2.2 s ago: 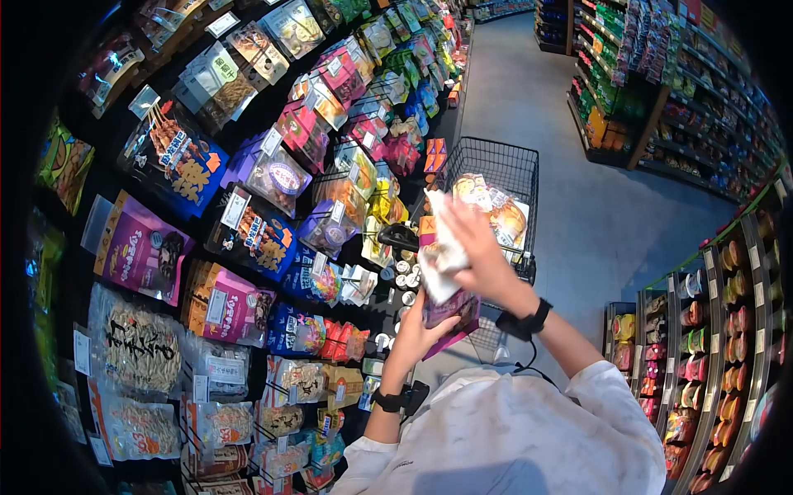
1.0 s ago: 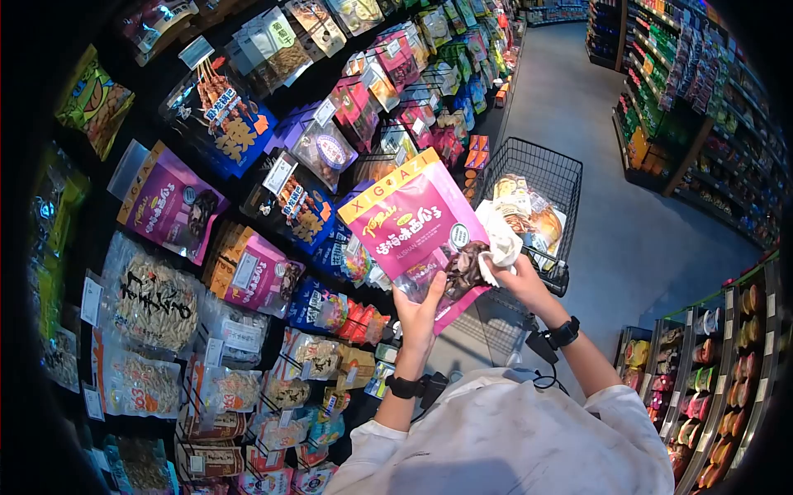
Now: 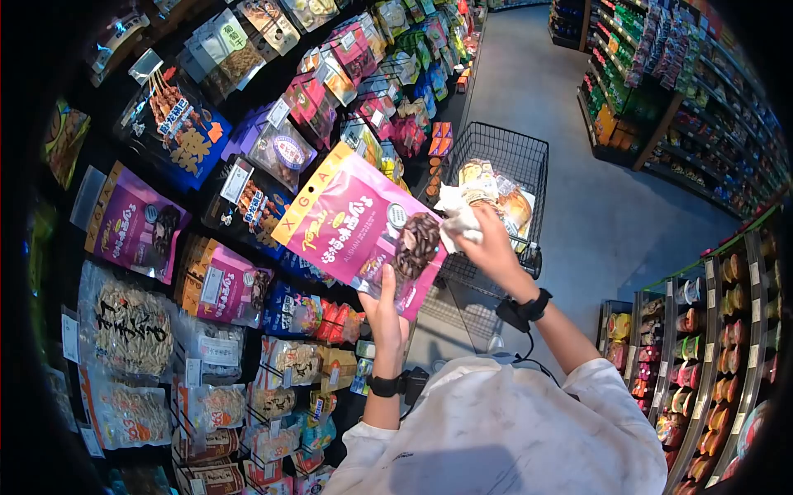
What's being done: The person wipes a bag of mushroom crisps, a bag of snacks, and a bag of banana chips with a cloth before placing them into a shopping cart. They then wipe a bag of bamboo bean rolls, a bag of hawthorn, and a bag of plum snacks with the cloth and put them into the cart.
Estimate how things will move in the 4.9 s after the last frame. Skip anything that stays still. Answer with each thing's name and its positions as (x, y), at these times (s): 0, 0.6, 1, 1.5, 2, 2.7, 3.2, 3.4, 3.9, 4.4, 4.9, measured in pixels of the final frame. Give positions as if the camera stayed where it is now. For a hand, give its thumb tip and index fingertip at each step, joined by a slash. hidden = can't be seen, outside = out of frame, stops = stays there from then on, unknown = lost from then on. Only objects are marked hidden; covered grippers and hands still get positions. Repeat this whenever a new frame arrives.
pink watermelon seed bag: (363, 231) (373, 246) (376, 244) (385, 246) (407, 261) (441, 254) (416, 270) (429, 260) (418, 251) (399, 239) (385, 250)
white cloth: (458, 217) (417, 258) (412, 288) (415, 296) (417, 251) (409, 252) (469, 228) (486, 230) (475, 247) (473, 251) (430, 262)
left hand: (386, 269)/(369, 257) (381, 275)/(394, 252) (359, 262)/(383, 242) (359, 265)/(389, 244) (376, 270)/(409, 252) (467, 316)/(454, 278) (422, 303)/(423, 281) (425, 295)/(425, 275) (405, 273)/(407, 264) (387, 262)/(390, 251) (405, 279)/(400, 253)
right hand: (456, 237)/(458, 219) (445, 295)/(430, 268) (436, 302)/(416, 281) (430, 303)/(407, 278) (442, 277)/(421, 250) (425, 276)/(412, 242) (458, 232)/(460, 226) (469, 216)/(471, 224) (453, 250)/(459, 244) (450, 253)/(458, 249) (444, 280)/(436, 263)

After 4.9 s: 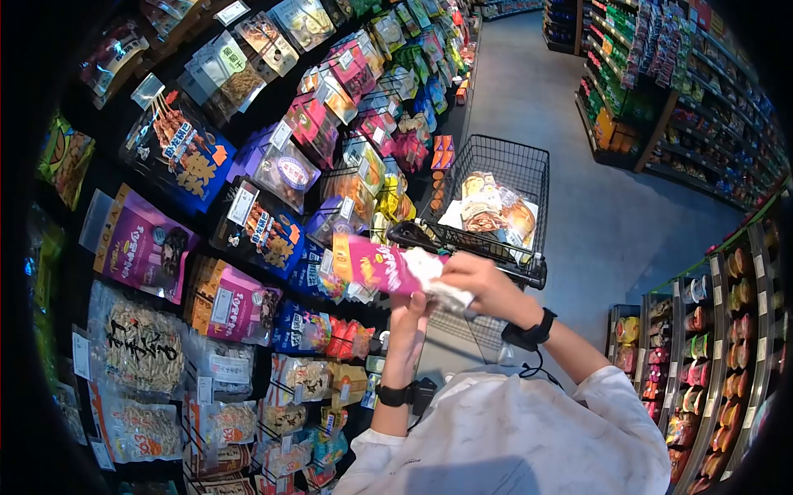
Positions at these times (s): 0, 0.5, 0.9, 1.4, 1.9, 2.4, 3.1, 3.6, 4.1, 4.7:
pink watermelon seed bag: (390, 269) (385, 271) (400, 268) (435, 281) (443, 278) (446, 283) (418, 271) (387, 291) (375, 328) (371, 318)
white cloth: (435, 280) (463, 232) (459, 251) (477, 256) (481, 250) (428, 261) (465, 262) (434, 299) (381, 324) (330, 347)
left hand: (411, 296)/(405, 271) (374, 294)/(387, 278) (410, 291)/(406, 276) (407, 290)/(414, 280) (412, 289)/(425, 277) (418, 289)/(428, 273) (394, 294)/(400, 278) (353, 315)/(359, 302) (339, 350)/(345, 343) (346, 343)/(334, 323)
right hand: (449, 296)/(440, 280) (470, 235)/(481, 224) (449, 272)/(447, 226) (462, 251)/(459, 255) (471, 234)/(465, 240) (440, 282)/(433, 241) (455, 255)/(452, 264) (418, 303)/(417, 312) (399, 308)/(388, 311) (395, 324)/(392, 309)

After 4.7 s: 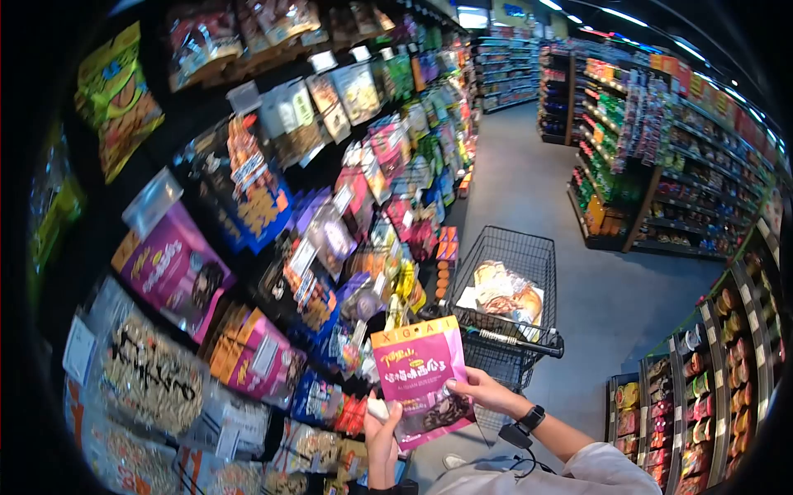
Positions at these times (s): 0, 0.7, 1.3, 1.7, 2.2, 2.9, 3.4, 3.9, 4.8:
pink watermelon seed bag: (424, 381) (482, 360) (425, 363) (395, 368) (444, 321) (430, 287) (428, 270) (442, 260) (479, 320)
white cloth: (378, 410) (420, 386) (394, 405) hidden hidden (516, 242) (488, 249) (491, 265) (514, 263)
left hand: (399, 405)/(381, 387) (418, 384)/(417, 380) (404, 409)/(398, 402) (426, 378)/(404, 360) (436, 299)/(438, 294) (437, 256)/(437, 254) (436, 239)/(444, 238) (456, 235)/(448, 228) (456, 276)/(457, 275)
right hand: (450, 385)/(441, 374) (504, 361)/(500, 358) (435, 371)/(433, 367) (432, 386)/(414, 360) (506, 276)/(486, 284) (535, 236)/(524, 238) (491, 257)/(494, 249) (494, 245)/(487, 246) (509, 275)/(506, 272)

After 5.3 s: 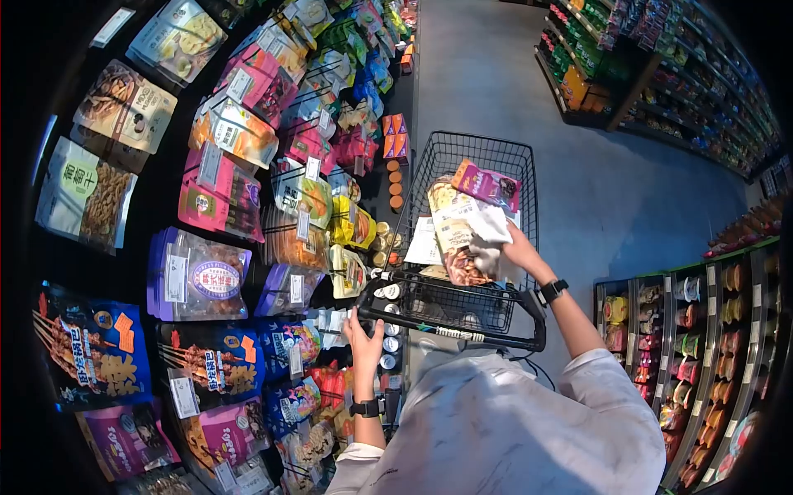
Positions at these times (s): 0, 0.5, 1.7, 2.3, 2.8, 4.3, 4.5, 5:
white cloth: (488, 233) (472, 300) (566, 359) (542, 399) (561, 390) (474, 87) stops
black wire shopping cart: (467, 235) (468, 234) (485, 259) (474, 280) (472, 288) (474, 218) (478, 191) (485, 139)
left hand: (381, 321)/(353, 308) (395, 324)/(358, 304) (422, 450)/(415, 435) (505, 410)/(502, 381) (500, 403)/(495, 388) (491, 325)/(490, 309) (499, 286)/(494, 271) (505, 201)/(485, 195)
right hand: (502, 240)/(492, 227) (474, 318)/(470, 309) (563, 366)/(555, 355) (552, 406)/(536, 395) (575, 390)/(571, 372) (573, 283)/(574, 275) (574, 249)/(573, 244) (570, 179)/(566, 177)

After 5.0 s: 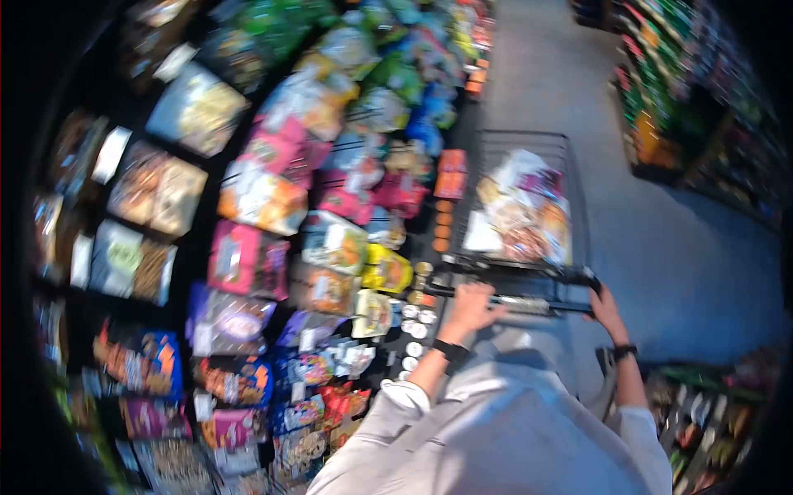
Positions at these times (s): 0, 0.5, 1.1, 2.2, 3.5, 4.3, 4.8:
black wire shopping cart: (518, 220) (529, 204) (531, 193) (535, 186) (528, 182) stops
white and orange dried mango bag: (553, 228) (553, 228) (553, 228) (570, 196) (341, 111) (334, 101) (333, 100)
left hand: (505, 310)/(490, 297) (508, 270)/(499, 259) (494, 246)/(479, 246) (502, 233)/(491, 224) (338, 122)/(311, 114) (330, 113)/(302, 104) (332, 110)/(303, 104)
right hand: (591, 290)/(591, 283) (598, 259)/(599, 259) (564, 176)/(563, 170) (575, 180)/(573, 173) (328, 110)/(329, 89) (320, 100)/(321, 83) (320, 98)/(321, 81)

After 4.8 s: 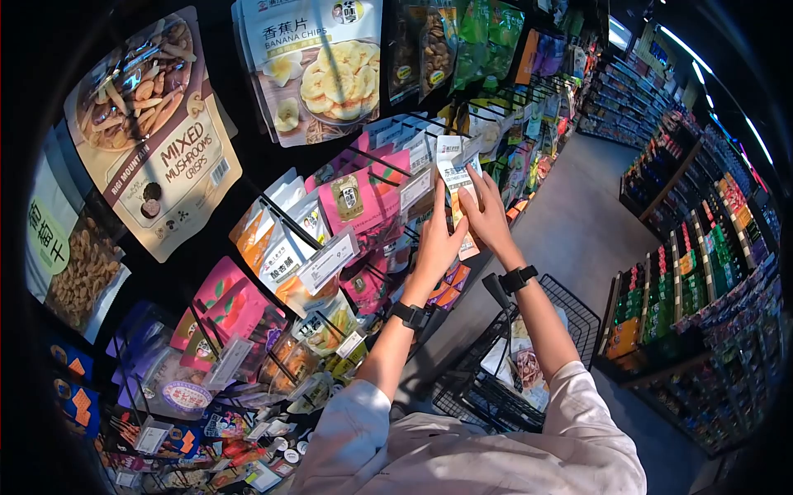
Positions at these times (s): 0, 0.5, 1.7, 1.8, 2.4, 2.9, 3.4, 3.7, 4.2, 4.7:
black wire shopping cart: (527, 353) (527, 353) (527, 353) (527, 353) (527, 371) stops
white and orange dried mango bag: (457, 194) (459, 195) (440, 180) stops
beige mushroom crisps bag: (527, 361) (527, 361) (527, 361) (527, 361) (543, 361) (531, 367) stops
pale green and yellow snack bag: hidden hidden hidden hidden (539, 395) (539, 395) (545, 386) (540, 389) (540, 389) (553, 388)
left hand: (463, 221)/(436, 179) (463, 225)/(435, 184) (446, 258)/(419, 225) (448, 270)/(434, 245) (488, 402)/(484, 368) (476, 389)/(485, 371) (473, 393)/(486, 373) stops
right hand: (462, 193)/(472, 168) (460, 198)/(469, 171) (426, 219)/(426, 194) (432, 230)/(430, 208) (559, 365)/(555, 368) (535, 393)/(533, 390) (537, 399)/(527, 384) (535, 402)/(524, 385) (531, 399)/(523, 387) (547, 398)/(547, 399)

